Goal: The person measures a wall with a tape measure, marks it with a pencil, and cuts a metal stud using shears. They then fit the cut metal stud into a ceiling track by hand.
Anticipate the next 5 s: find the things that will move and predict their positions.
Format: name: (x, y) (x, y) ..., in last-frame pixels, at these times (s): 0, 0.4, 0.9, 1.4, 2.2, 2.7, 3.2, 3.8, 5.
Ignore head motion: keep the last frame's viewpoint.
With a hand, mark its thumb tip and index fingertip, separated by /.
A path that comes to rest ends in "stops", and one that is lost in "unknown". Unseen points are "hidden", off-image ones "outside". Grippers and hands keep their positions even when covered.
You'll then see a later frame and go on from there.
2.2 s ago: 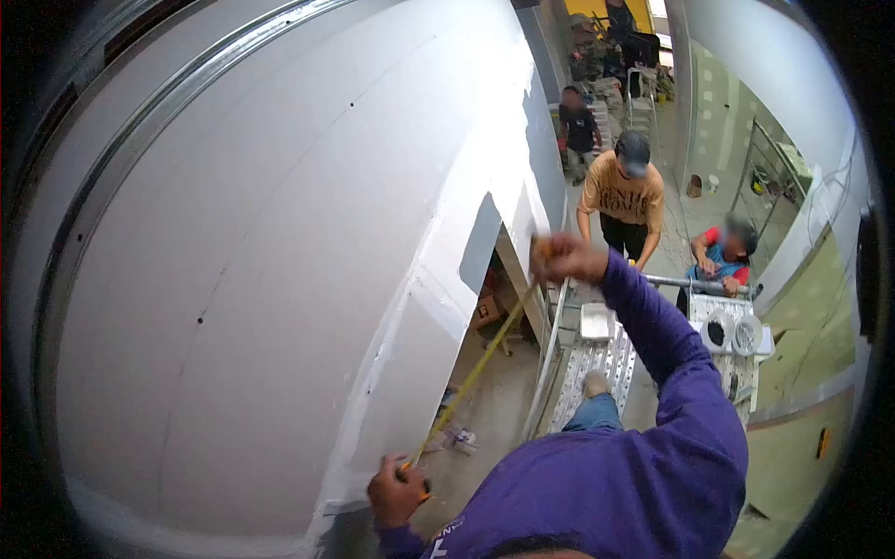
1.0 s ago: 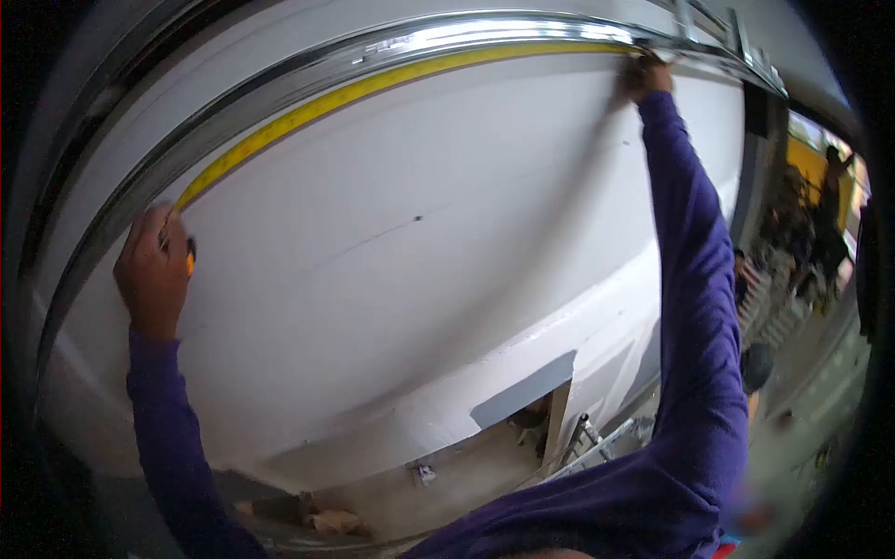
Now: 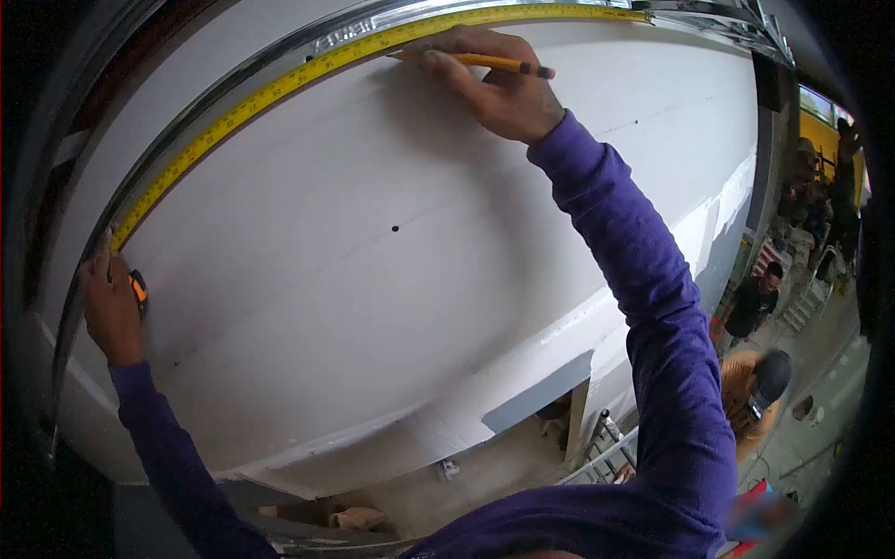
orange and black tape measure with yellow blade: (134, 289) (131, 293) (132, 295) (135, 289) (90, 352) (96, 348) (97, 351) (95, 366) (83, 387)
orange pencil: (475, 61) (471, 48) (469, 51) (468, 43) (172, 277) (125, 286) (131, 283) (127, 328) (95, 366)
left hand: (116, 260)/(106, 240) (112, 267)/(102, 244) (109, 269)/(96, 255) (116, 265)/(108, 242) (79, 332)/(73, 325) (81, 332)/(80, 335) (81, 334)/(77, 334) (83, 348)/(82, 347) (68, 373)/(65, 372)
right hand: (436, 65)/(425, 56) (431, 41)/(425, 31) (425, 54)/(418, 41) (424, 48)/(418, 39) (160, 294)/(156, 271) (116, 296)/(112, 278) (120, 286)/(114, 275) (118, 325)/(116, 313) (90, 366)/(85, 358)

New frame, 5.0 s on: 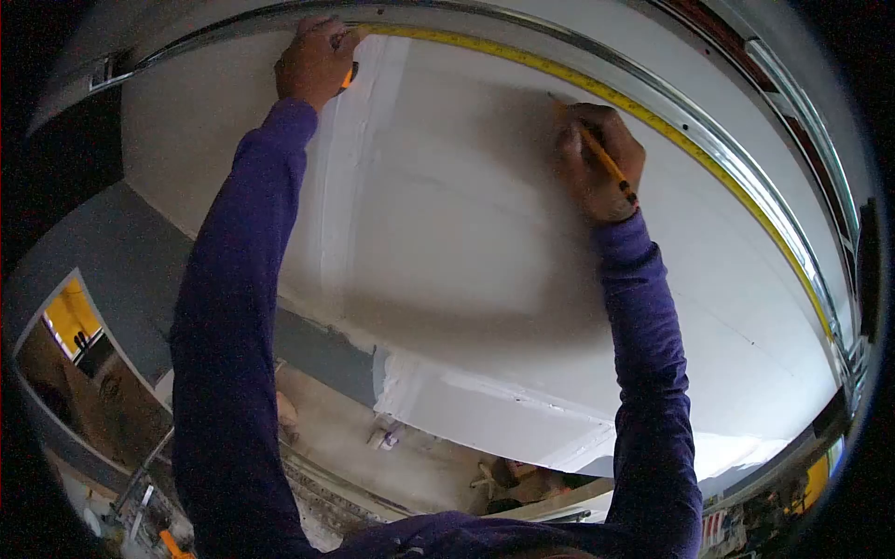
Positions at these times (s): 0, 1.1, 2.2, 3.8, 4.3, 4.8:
orange and black tape measure with yellow blade: (345, 73) (353, 47) (215, 70) hidden hidden hidden
orange pencil: (597, 151) (453, 63) (346, 87) (760, 246) (785, 387) hidden
left hand: (360, 33)/(338, 25) (355, 29)/(345, 28) (219, 55)/(219, 41) (169, 71)/(164, 69) (181, 110)/(184, 103) (212, 141)/(213, 138)
right hand: (569, 126)/(577, 113) (416, 55)/(421, 40) (319, 90)/(320, 82) (750, 208)/(750, 203) (767, 360)/(768, 366) (709, 533)/(704, 541)

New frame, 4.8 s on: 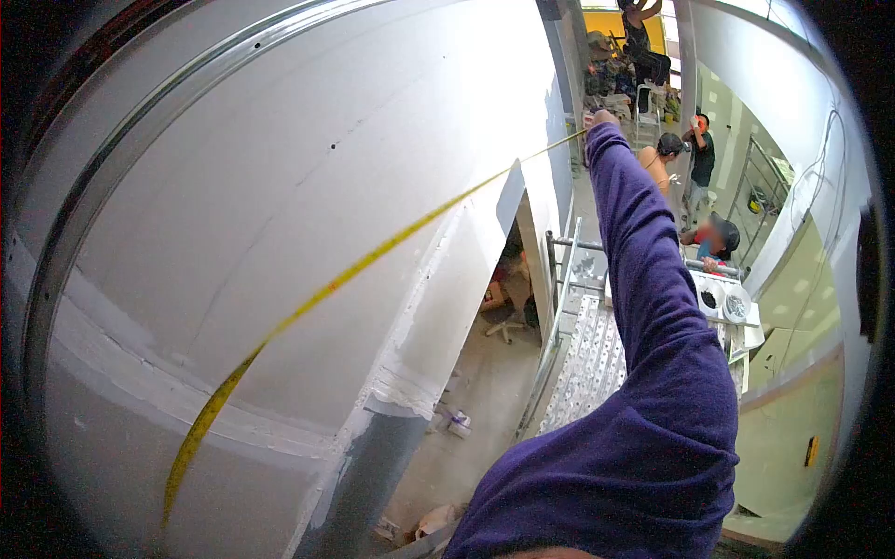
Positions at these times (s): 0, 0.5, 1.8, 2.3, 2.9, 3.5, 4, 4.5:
orange and black tape measure with yellow blade: hidden hidden (414, 518) (436, 463) (442, 364) (426, 335) (429, 249) (389, 302)
orange pencil: hidden hidden (522, 150) (508, 172) (502, 64) (532, 60) (484, 11) (467, 6)
left hand: outside/(165, 558) (194, 552)/(183, 546) (404, 487)/(416, 489) (424, 429)/(425, 438) (418, 312)/(408, 327) (402, 303)/(391, 312) (390, 227)/(377, 231) (354, 248)/(340, 255)
right hand: (593, 123)/(600, 127) (619, 143)/(625, 141) (515, 137)/(505, 143) (490, 162)/(485, 171) (488, 60)/(489, 62) (519, 59)/(521, 60) (470, 11)/(469, 11) (451, 10)/(447, 10)

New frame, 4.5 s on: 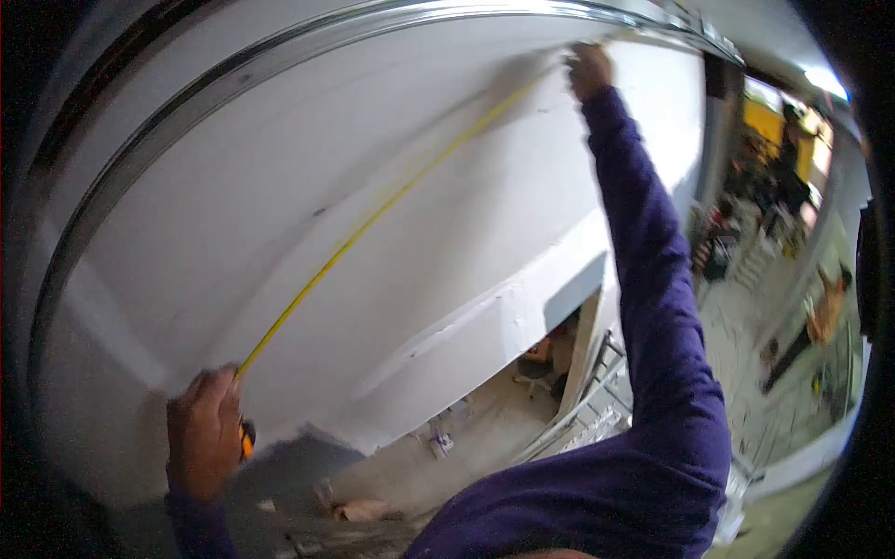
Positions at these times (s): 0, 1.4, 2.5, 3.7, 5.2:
orange and black tape measure with yellow blade: (245, 439) (50, 399) (49, 408) (47, 413) hidden
orange pencil: (596, 50) (74, 416) (60, 376) (70, 379) (46, 396)
right hand: (573, 49)/(568, 47) (63, 411)/(77, 408) (56, 382)/(54, 373) (66, 385)/(60, 380) (44, 395)/(40, 388)

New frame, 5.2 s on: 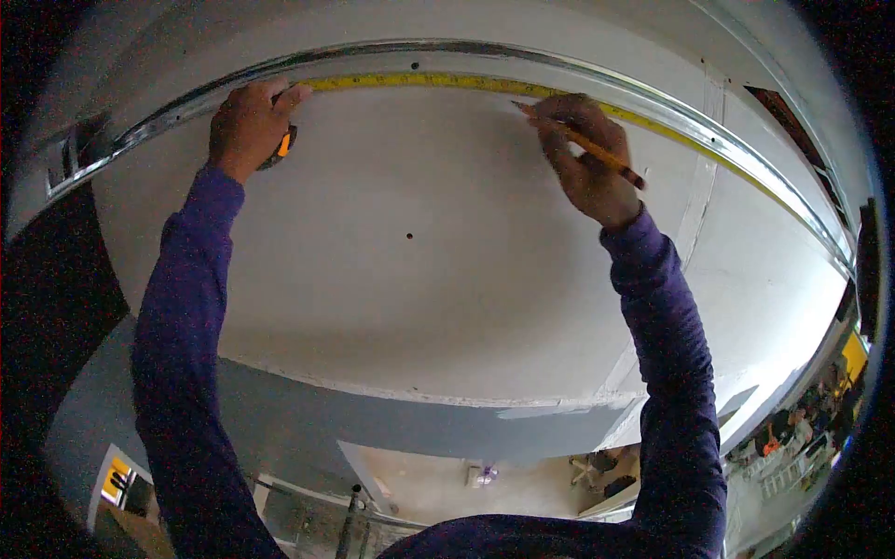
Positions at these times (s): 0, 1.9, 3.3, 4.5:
orange and black tape measure with yellow blade: (281, 144) (272, 152) (145, 173) (152, 171)
orange pencil: (582, 144) (555, 130) (209, 138) (214, 136)
left hand: (305, 87)/(277, 105) (284, 110)/(280, 118) (140, 146)/(143, 148) (148, 150)/(151, 140)
right hand: (547, 128)/(539, 111) (505, 129)/(501, 105) (199, 138)/(189, 128) (200, 136)/(199, 130)

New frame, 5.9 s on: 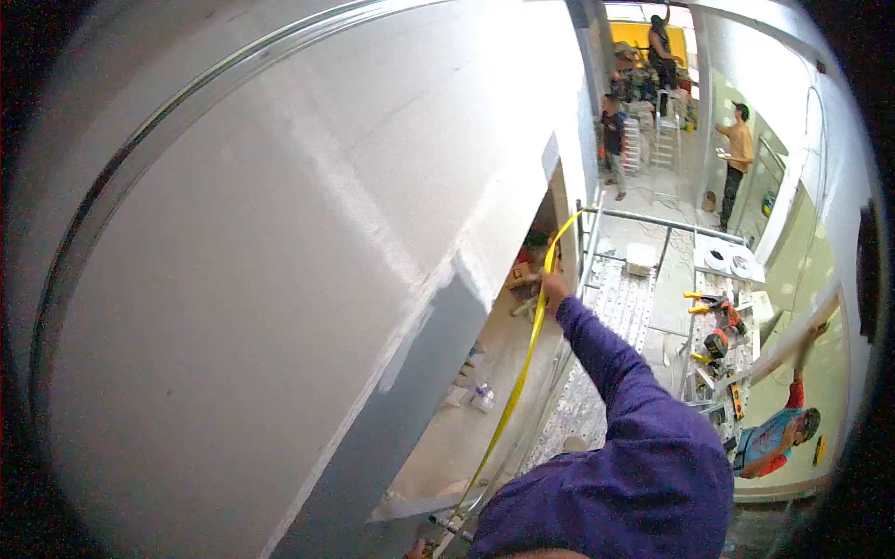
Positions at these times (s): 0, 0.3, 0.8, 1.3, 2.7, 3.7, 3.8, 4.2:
orange and black tape measure with yellow blade: (427, 549) (469, 485) (487, 440) (504, 445) (565, 361) hidden hidden hidden
orange pencil: (538, 279) (588, 326) (604, 374) (586, 408) (675, 321) (693, 338) (703, 353) (696, 314)
left hand: (442, 537)/(435, 522) (480, 478)/(476, 463) (495, 454)/(492, 435) (500, 467)/(509, 444) (575, 347)/(572, 355) (592, 295)/(590, 296) (589, 301)/(590, 302) (596, 295)/(594, 299)
right hand: (538, 269)/(532, 275) (579, 314)/(577, 316) (583, 373)/(584, 377) (572, 402)/(568, 404) (667, 316)/(658, 324) (688, 337)/(691, 339) (693, 361)/(695, 358) (688, 311)/(687, 320)

